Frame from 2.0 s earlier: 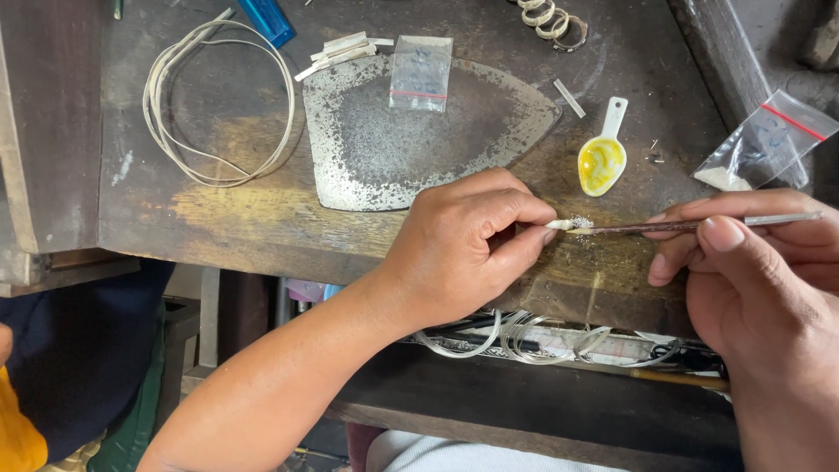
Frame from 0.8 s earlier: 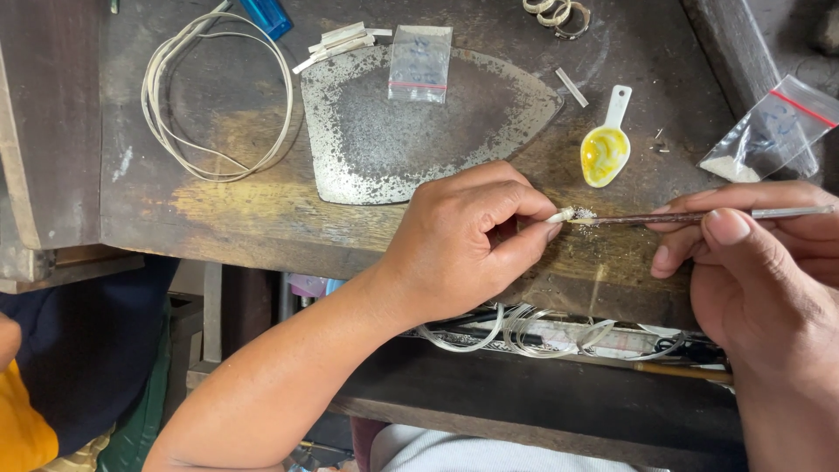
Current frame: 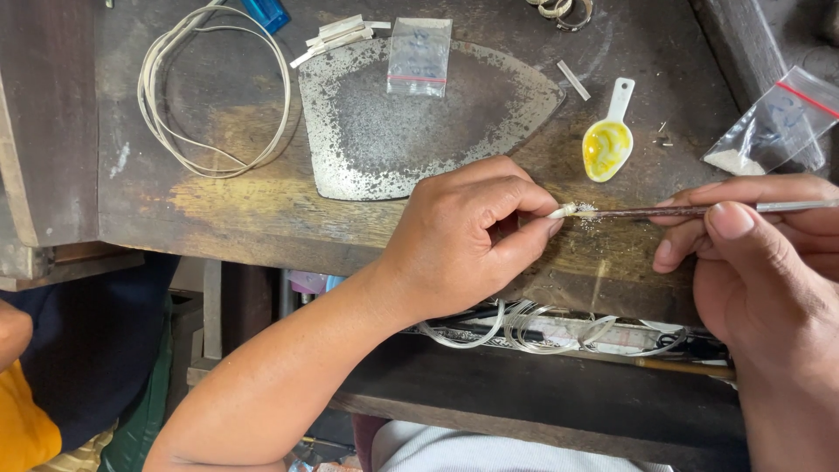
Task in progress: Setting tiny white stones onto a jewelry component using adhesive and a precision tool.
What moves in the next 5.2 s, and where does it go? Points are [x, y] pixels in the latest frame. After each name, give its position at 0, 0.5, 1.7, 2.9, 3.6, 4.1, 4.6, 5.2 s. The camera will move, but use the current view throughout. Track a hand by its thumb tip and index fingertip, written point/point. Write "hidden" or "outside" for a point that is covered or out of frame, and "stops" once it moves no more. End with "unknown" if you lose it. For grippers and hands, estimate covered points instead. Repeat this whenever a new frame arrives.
small silver ring: [564, 210] [564, 210] [572, 216] [607, 201] [617, 212] [622, 228] [612, 214] [611, 212]
thin brown and silver pick tool: [701, 210] [701, 211] [711, 204] [747, 241] [750, 215] [758, 213] [765, 205] [748, 212]
left hand: [555, 219]/[545, 226] [553, 217]/[547, 224] [559, 228]/[563, 229] [610, 221]/[596, 212] [616, 230]/[607, 225] [613, 244]/[608, 245] [613, 235]/[604, 235] [612, 231]/[602, 235]
right hand: [722, 211]/[700, 200] [718, 212]/[699, 201] [734, 202]/[713, 198] [816, 226]/[756, 227] [826, 194]/[759, 203] [828, 197]/[760, 205] [811, 204]/[769, 203] [791, 215]/[745, 196]

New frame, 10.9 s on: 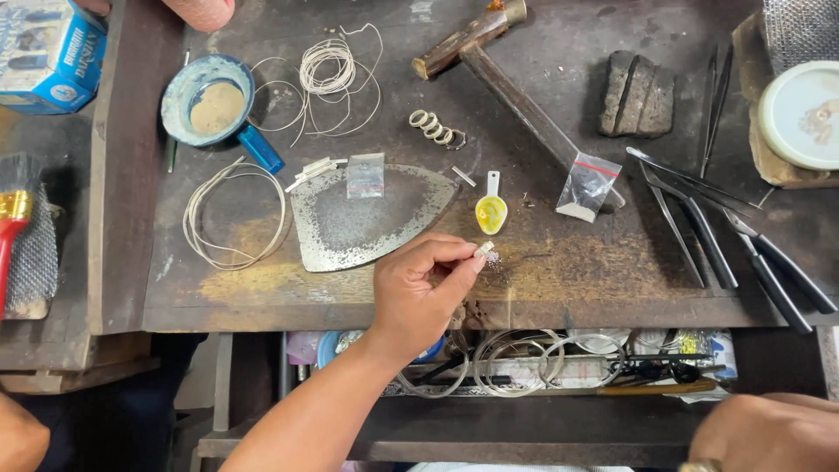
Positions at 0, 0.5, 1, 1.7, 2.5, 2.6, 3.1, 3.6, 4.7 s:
small silver ring: [484, 249] [484, 248] [485, 250] [479, 249] [469, 242] [469, 240] [476, 241] [480, 247] [484, 248]
thin brown and silver pick tool: hidden hidden hidden hidden [603, 249] [592, 231] [592, 220] [582, 227] [592, 226]
left hand: [478, 259]/[476, 255] [478, 257]/[474, 252] [479, 258]/[477, 256] [472, 256]/[472, 255] [463, 247]/[463, 241] [461, 245]/[463, 237] [468, 246]/[467, 235] [472, 248]/[471, 242] [475, 255]/[481, 246]

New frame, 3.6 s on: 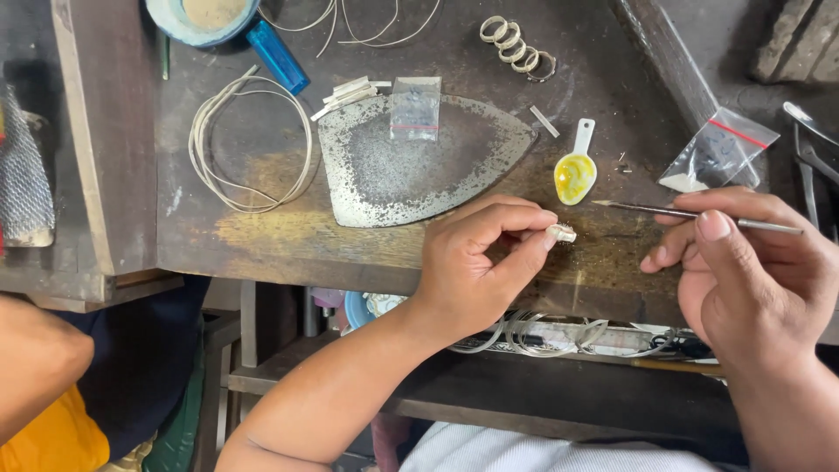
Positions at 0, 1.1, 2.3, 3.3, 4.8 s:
small silver ring: [561, 233] [565, 234] [555, 215] [553, 219] [559, 228]
thin brown and silver pick tool: [695, 215] [661, 178] [677, 175] [663, 220] [668, 177]
right hand: [708, 219]/[690, 209] [677, 190]/[675, 168] [677, 166]/[679, 169] [674, 215]/[662, 212] [665, 171]/[665, 168]

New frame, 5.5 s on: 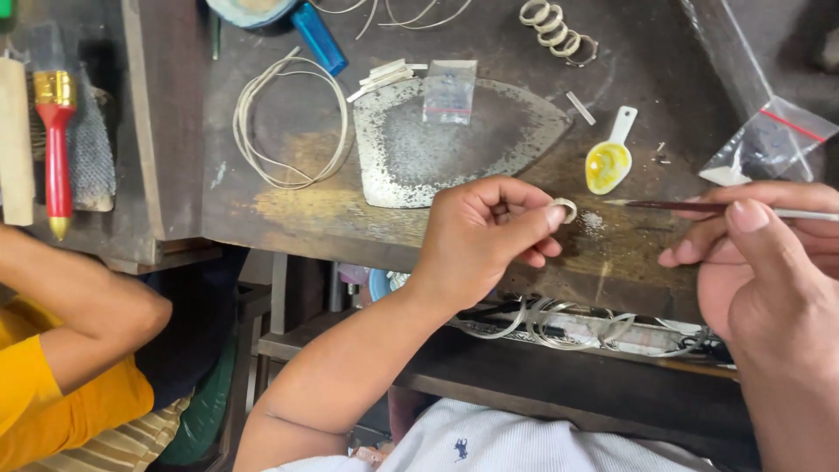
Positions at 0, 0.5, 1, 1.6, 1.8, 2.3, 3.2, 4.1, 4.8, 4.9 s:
thin brown and silver pick tool: [721, 208] [687, 212] [686, 213] [713, 207] [724, 179] [695, 176] [709, 209] [680, 215] [712, 222] [707, 225]
left hand: [559, 215]/[554, 214] [565, 212]/[556, 214] [566, 214]/[558, 216] [565, 213]/[560, 213] [568, 218]/[571, 212] [564, 219]/[572, 208] [560, 207]/[555, 216] [559, 208]/[551, 211] [563, 220]/[566, 209] [564, 222]/[571, 211]
right hand: [739, 207]/[719, 197] [704, 213]/[687, 206] [697, 211]/[687, 205] [728, 209]/[708, 199] [723, 170]/[718, 172] [693, 171]/[694, 164] [728, 206]/[706, 203] [696, 218]/[689, 204] [715, 214]/[709, 214] [709, 217]/[702, 214]

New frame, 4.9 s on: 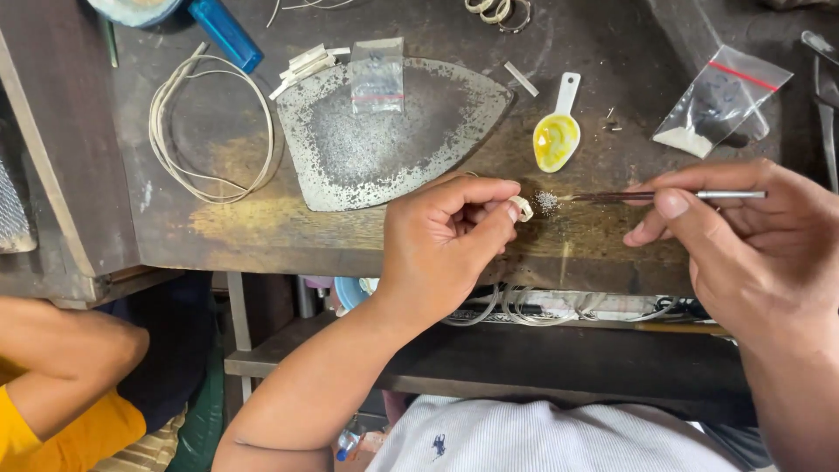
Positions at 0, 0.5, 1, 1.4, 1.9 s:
thin brown and silver pick tool: [662, 195] [652, 190] [646, 192] stops
right hand: [663, 187]/[656, 183] [654, 181]/[652, 181] [646, 181]/[644, 182] stops

